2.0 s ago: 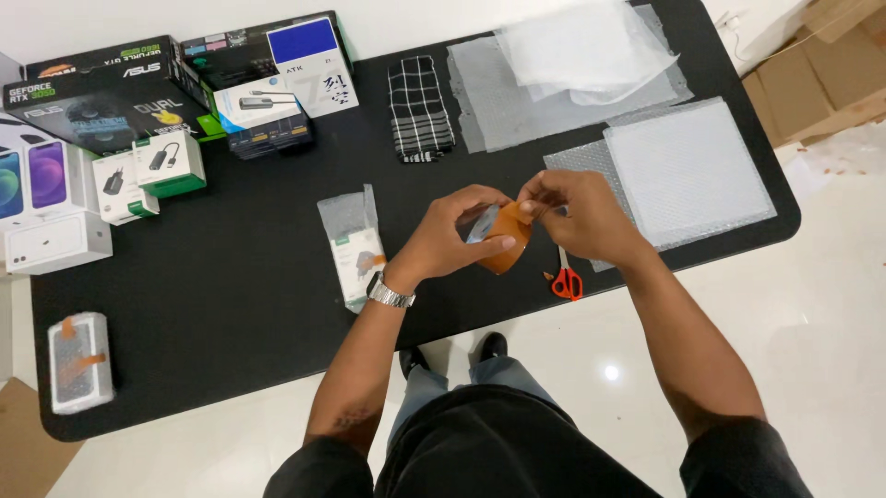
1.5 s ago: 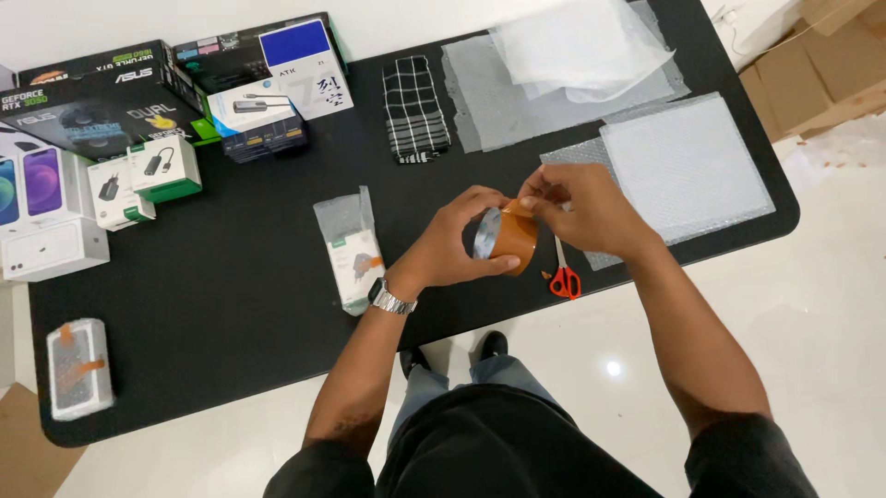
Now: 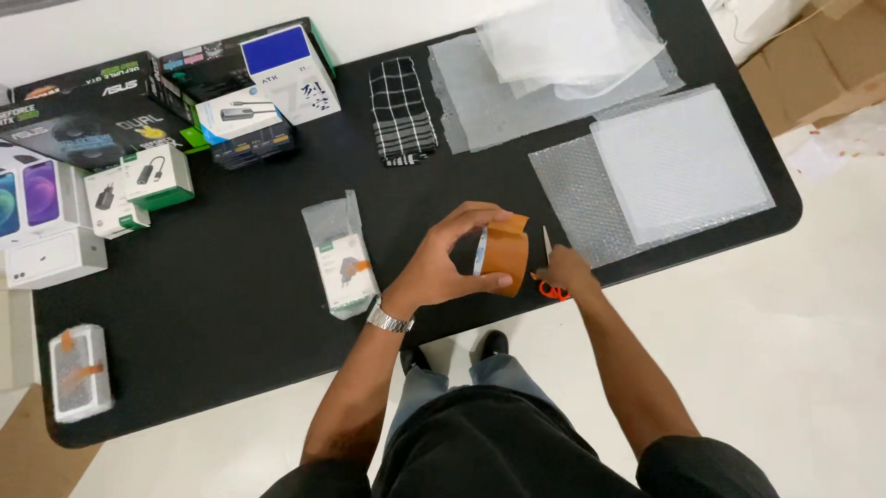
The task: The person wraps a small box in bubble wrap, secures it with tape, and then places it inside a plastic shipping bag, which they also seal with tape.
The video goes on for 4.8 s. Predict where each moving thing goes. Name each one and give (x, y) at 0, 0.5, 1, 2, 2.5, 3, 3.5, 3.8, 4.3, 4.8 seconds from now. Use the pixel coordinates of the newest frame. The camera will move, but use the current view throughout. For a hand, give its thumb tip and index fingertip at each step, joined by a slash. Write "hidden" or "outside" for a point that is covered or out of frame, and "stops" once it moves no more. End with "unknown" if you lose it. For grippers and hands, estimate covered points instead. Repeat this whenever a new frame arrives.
roll of brown packing tape: (501, 257) (491, 259) (476, 248) (495, 255) (497, 255) (507, 259) (520, 243) (511, 246) stops
red-handled scissors: (552, 275) (555, 268) (583, 249) (577, 245) (581, 246) (561, 266) (547, 263) (552, 262) (561, 258) (561, 258)
short strip of brown tape: hidden hidden hidden hidden (520, 204) (530, 206) (535, 207) (541, 186) (508, 186) (432, 208)
left hand: (511, 288)/(512, 219) (499, 293)/(495, 213) (483, 285)/(484, 206) (499, 288)/(512, 206) (506, 287)/(518, 202) (518, 277)/(527, 226) (558, 246)/(537, 207) (552, 229)/(536, 187) (514, 228)/(503, 191) (381, 251)/(370, 234)
right hand: (537, 264)/(547, 254) (554, 287)/(574, 271) (573, 270)/(572, 233) (577, 295)/(566, 247) (579, 286)/(573, 247) (559, 287)/(573, 278) (553, 278)/(562, 266) (544, 237)/(548, 204) (513, 225)/(509, 191) (428, 237)/(432, 206)

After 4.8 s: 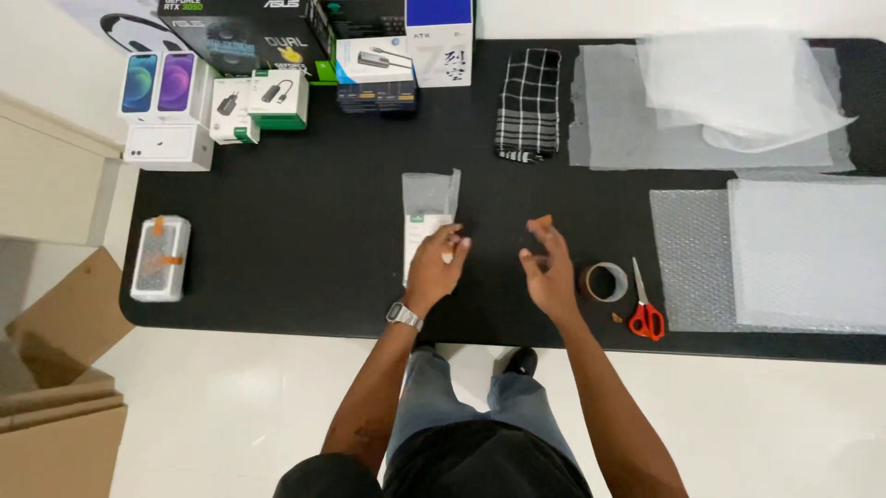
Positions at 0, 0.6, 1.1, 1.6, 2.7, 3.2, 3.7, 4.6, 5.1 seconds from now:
bubble-wrapped white and green charger box: (425, 238) (440, 257) (433, 257) (428, 256) (425, 256) (425, 260) (423, 261) (427, 259) (430, 254)
short strip of brown tape: (541, 221) (478, 238) (477, 229) (477, 233) (462, 224) (457, 227) (455, 229) hidden hidden
left hand: (476, 247)/(469, 225) (429, 242)/(422, 232) (417, 256)/(407, 240) (419, 248)/(404, 235) (420, 244)/(411, 243) (420, 246)/(414, 248) (414, 244)/(419, 245) (432, 260)/(425, 250) (428, 250)/(426, 248)
right hand: (527, 248)/(541, 219) (456, 261)/(470, 241) (454, 251)/(477, 232) (448, 249)/(467, 233) (447, 246)/(456, 251) (442, 249)/(449, 258) (438, 253)/(449, 260) (441, 244)/(443, 243) (442, 244)/(443, 251)

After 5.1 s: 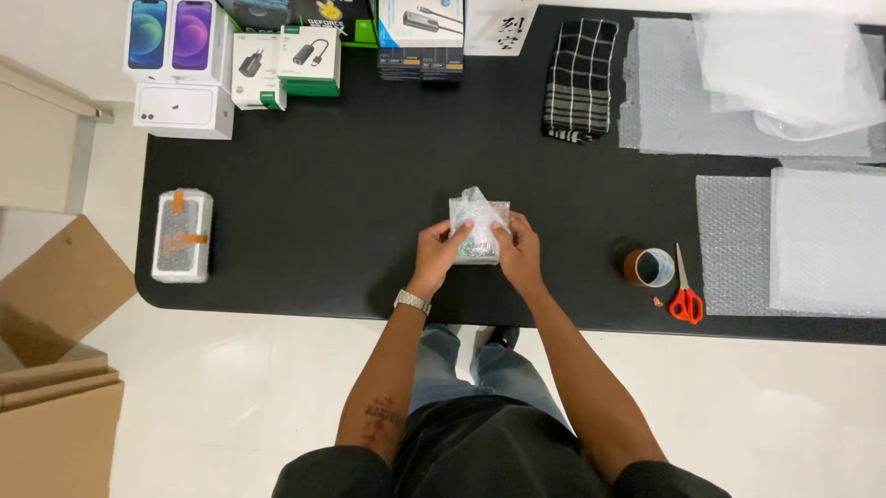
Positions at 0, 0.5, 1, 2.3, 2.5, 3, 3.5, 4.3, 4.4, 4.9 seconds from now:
bubble-wrapped white and green charger box: (478, 232) (477, 234) (483, 238) (502, 265) (506, 269) (499, 256) (501, 228) (514, 220) (515, 218) (506, 196)
short strip of brown tape: hidden hidden hidden (503, 199) hidden hidden hidden hidden hidden (538, 231)
left hand: (474, 227)/(470, 225) (476, 222)/(467, 222) (487, 267)/(489, 223) (483, 272)/(498, 273) (477, 274)/(485, 276) (481, 316)/(498, 252) (484, 206)/(495, 192) (496, 240)/(524, 184) (496, 237)/(526, 180) (496, 225)/(528, 176)
right hand: (491, 222)/(490, 229) (485, 224)/(492, 227) (492, 223)/(509, 206) (503, 228)/(501, 203) (507, 244)/(494, 232) (495, 249)/(497, 240) (508, 216)/(516, 212) (528, 206)/(531, 206) (532, 207)/(535, 204) (560, 218)/(574, 196)

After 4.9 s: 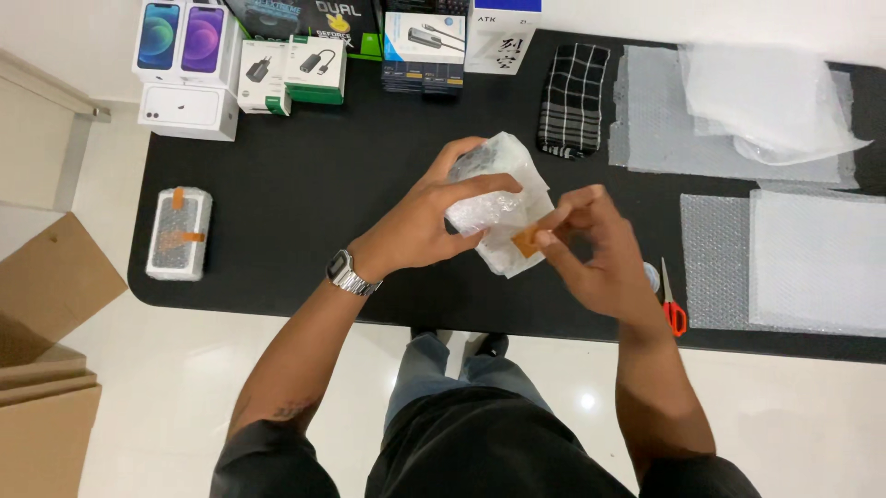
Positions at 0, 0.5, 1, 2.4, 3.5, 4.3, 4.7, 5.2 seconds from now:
bubble-wrapped white and green charger box: (498, 205) (497, 194) (494, 191) (502, 193) (508, 186) (507, 183) (535, 185) (576, 208)
short strip of brown tape: (527, 239) (507, 226) (502, 235) hidden hidden (498, 190) hidden hidden
left hand: (488, 232)/(519, 187) (484, 232)/(525, 185) (476, 229)/(517, 179) (484, 235)/(527, 191) (487, 227)/(533, 194) (495, 212)/(502, 149) (554, 241)/(522, 142) (541, 240)/(528, 219)
right hand: (548, 228)/(563, 207) (511, 230)/(531, 216) (501, 249)/(534, 204) (510, 214)/(569, 191) (510, 214)/(565, 188) (477, 242)/(506, 215) (532, 233)/(558, 212) (601, 241)/(594, 215)

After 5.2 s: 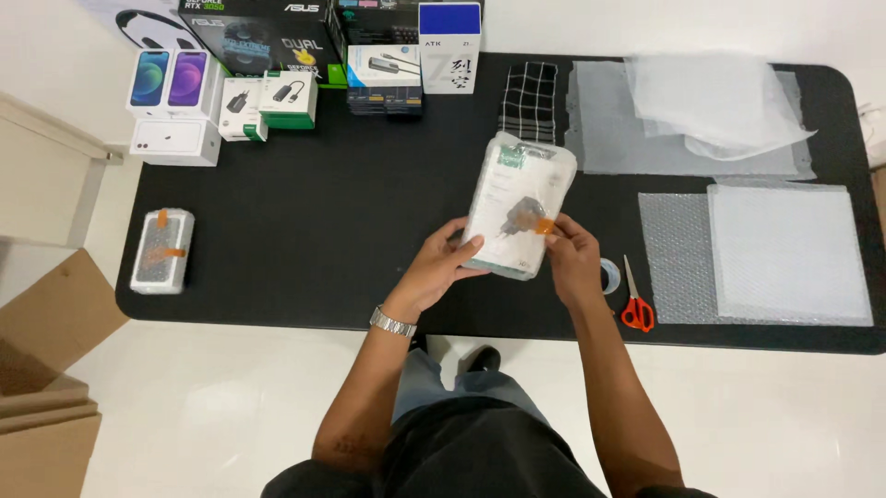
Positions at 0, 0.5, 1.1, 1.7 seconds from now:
bubble-wrapped white and green charger box: (519, 206) (493, 212) (464, 227) (345, 245)
left hand: (482, 235)/(477, 219) (478, 242)/(463, 206) (406, 234)/(396, 215) (328, 287)/(304, 264)
right hand: (547, 237)/(542, 214) (521, 258)/(520, 235) (505, 212)/(499, 201) (368, 274)/(382, 250)

